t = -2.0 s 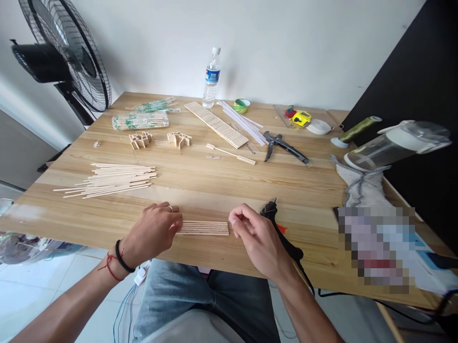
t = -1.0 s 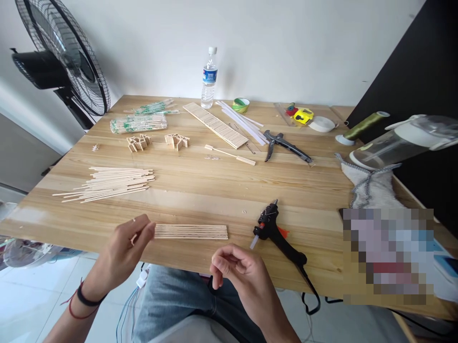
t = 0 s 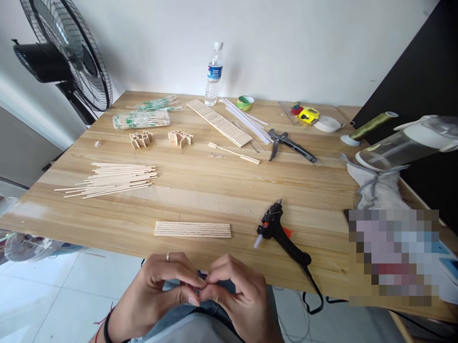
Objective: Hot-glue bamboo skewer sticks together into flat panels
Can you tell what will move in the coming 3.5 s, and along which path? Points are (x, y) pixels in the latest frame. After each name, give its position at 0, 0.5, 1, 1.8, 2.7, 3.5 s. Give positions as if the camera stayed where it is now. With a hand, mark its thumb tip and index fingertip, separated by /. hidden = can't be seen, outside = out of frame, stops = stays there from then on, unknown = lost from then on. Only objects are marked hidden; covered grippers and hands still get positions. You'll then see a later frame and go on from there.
left hand: (202, 295)/(206, 292) (200, 294)/(202, 301) (198, 284)/(196, 295) (203, 291)/(207, 300) (195, 285)/(194, 298) (198, 282)/(198, 292)
right hand: (196, 283)/(207, 290) (201, 277)/(210, 292) (202, 279)/(211, 290) (209, 281)/(217, 286) (208, 276)/(218, 285) (203, 275)/(200, 280)

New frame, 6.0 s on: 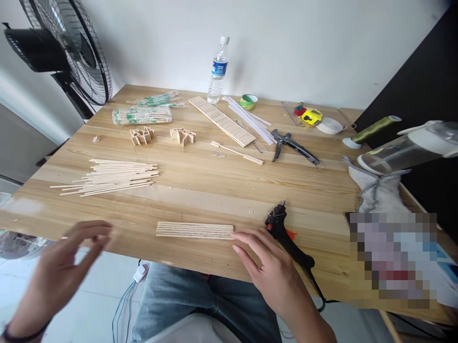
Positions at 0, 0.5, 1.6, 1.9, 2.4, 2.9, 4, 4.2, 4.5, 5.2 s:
left hand: (121, 246)/(124, 236) (154, 235)/(163, 235) (158, 234)/(163, 236) (159, 234)/(162, 236) (158, 232)/(162, 234) (157, 232)/(162, 227) (155, 224)/(159, 221) (153, 223)/(159, 221) (152, 224)/(158, 224) (151, 224)/(157, 225)
right hand: (240, 242)/(230, 238) (236, 234)/(226, 234) (235, 234)/(227, 235) (235, 233)/(225, 232) (233, 234)/(223, 220) (234, 236)/(225, 223) (237, 231)/(231, 232) (238, 232)/(234, 231) (239, 234)/(236, 234) (242, 234)/(238, 237)

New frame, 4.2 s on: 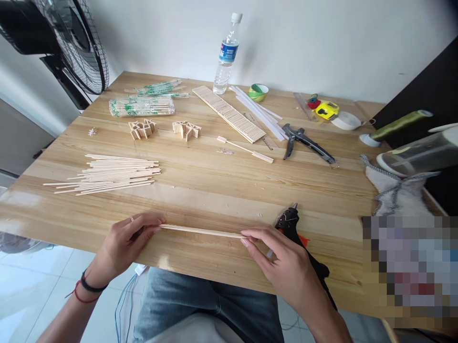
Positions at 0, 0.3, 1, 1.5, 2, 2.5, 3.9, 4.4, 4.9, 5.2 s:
left hand: (155, 227)/(160, 224) (153, 227)/(159, 227) (152, 226)/(159, 228) (152, 227)/(160, 228) (152, 226)/(161, 227) (153, 226)/(161, 227) (154, 233)/(161, 235) (155, 233)/(160, 234) (152, 225)/(159, 227) (150, 221)/(154, 225)
right hand: (247, 238)/(242, 237) (248, 240)/(245, 240) (251, 240)/(246, 244) (252, 238)/(245, 246) (255, 240)/(245, 244) (263, 240)/(256, 241) (289, 276)/(286, 285) unknown

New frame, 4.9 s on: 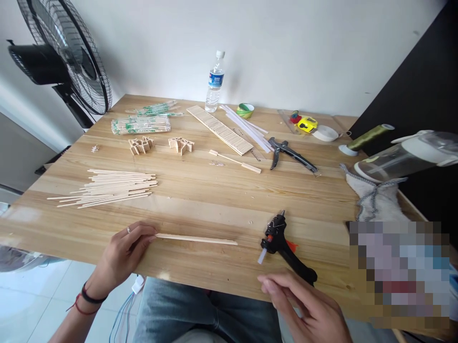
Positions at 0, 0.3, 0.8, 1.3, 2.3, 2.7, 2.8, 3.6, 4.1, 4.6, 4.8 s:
flat panel of glued bamboo skewers: (195, 239) (191, 234) (184, 232) (191, 230) (207, 238) (209, 238) (208, 239) (219, 244) (232, 253) (236, 257) (233, 263)
black hot glue gun: (286, 251) (286, 251) (286, 251) (301, 239) stops
left hand: (149, 234)/(155, 237) (147, 231)/(151, 235) (143, 227)/(145, 234) (150, 230)/(149, 237) (160, 230)/(160, 230) (162, 228)/(161, 229) (161, 228)/(161, 230) (164, 235)/(166, 238) (181, 255)/(186, 255) (199, 274)/(205, 250) (203, 265)/(207, 257)
right hand: (264, 275)/(257, 281) (236, 237)/(229, 233) (292, 246)/(288, 236) (302, 246)/(306, 235) (255, 238)/(248, 241) (257, 239)/(251, 242) (258, 239)/(251, 242) (293, 261)/(249, 228) (279, 235)/(254, 253) (271, 232)/(249, 255) (264, 235)/(242, 263)

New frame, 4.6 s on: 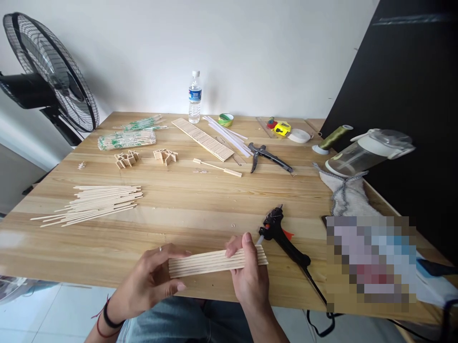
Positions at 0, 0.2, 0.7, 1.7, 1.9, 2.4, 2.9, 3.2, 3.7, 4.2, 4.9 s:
flat panel of glued bamboo skewers: (218, 261) (214, 267) (209, 225) (213, 211) (213, 211) (219, 209) (217, 205) (218, 202) (202, 188) (204, 187) (202, 199)
left hand: (183, 282)/(189, 257) (186, 272)/(192, 264) (208, 226)/(205, 246) (215, 211)/(204, 228) (215, 212)/(204, 229) (215, 214)/(208, 232) (212, 214)/(202, 230) (212, 212)/(202, 230) (202, 193)/(198, 212) (203, 194)/(198, 211) (217, 215)/(222, 225)
right hand: (247, 233)/(231, 258) (239, 236)/(223, 266) (214, 191)/(207, 220) (213, 185)/(209, 214) (214, 185)/(208, 214) (229, 178)/(217, 206) (231, 185)/(213, 205) (206, 193)/(204, 209) (234, 177)/(232, 201) (286, 211)/(240, 210) (215, 216)/(203, 186)

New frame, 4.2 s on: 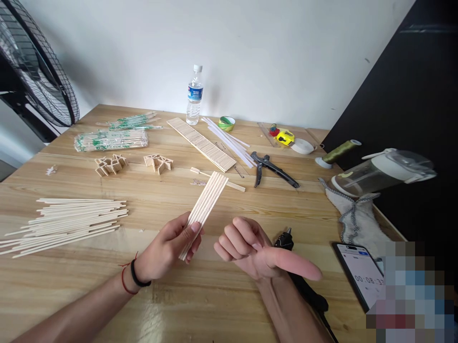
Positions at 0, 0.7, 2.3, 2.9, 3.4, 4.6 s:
flat panel of glued bamboo skewers: (204, 212) (202, 229) (190, 208) (208, 226) (65, 291) outside
left hand: (203, 223)/(196, 242) (224, 260)/(227, 268) (198, 215)/(196, 227) (211, 244)/(201, 252) (67, 304)/(95, 299) outside/(32, 328)
right hand: (328, 274)/(249, 244) (224, 270)/(203, 209) (205, 235)/(211, 250) unknown

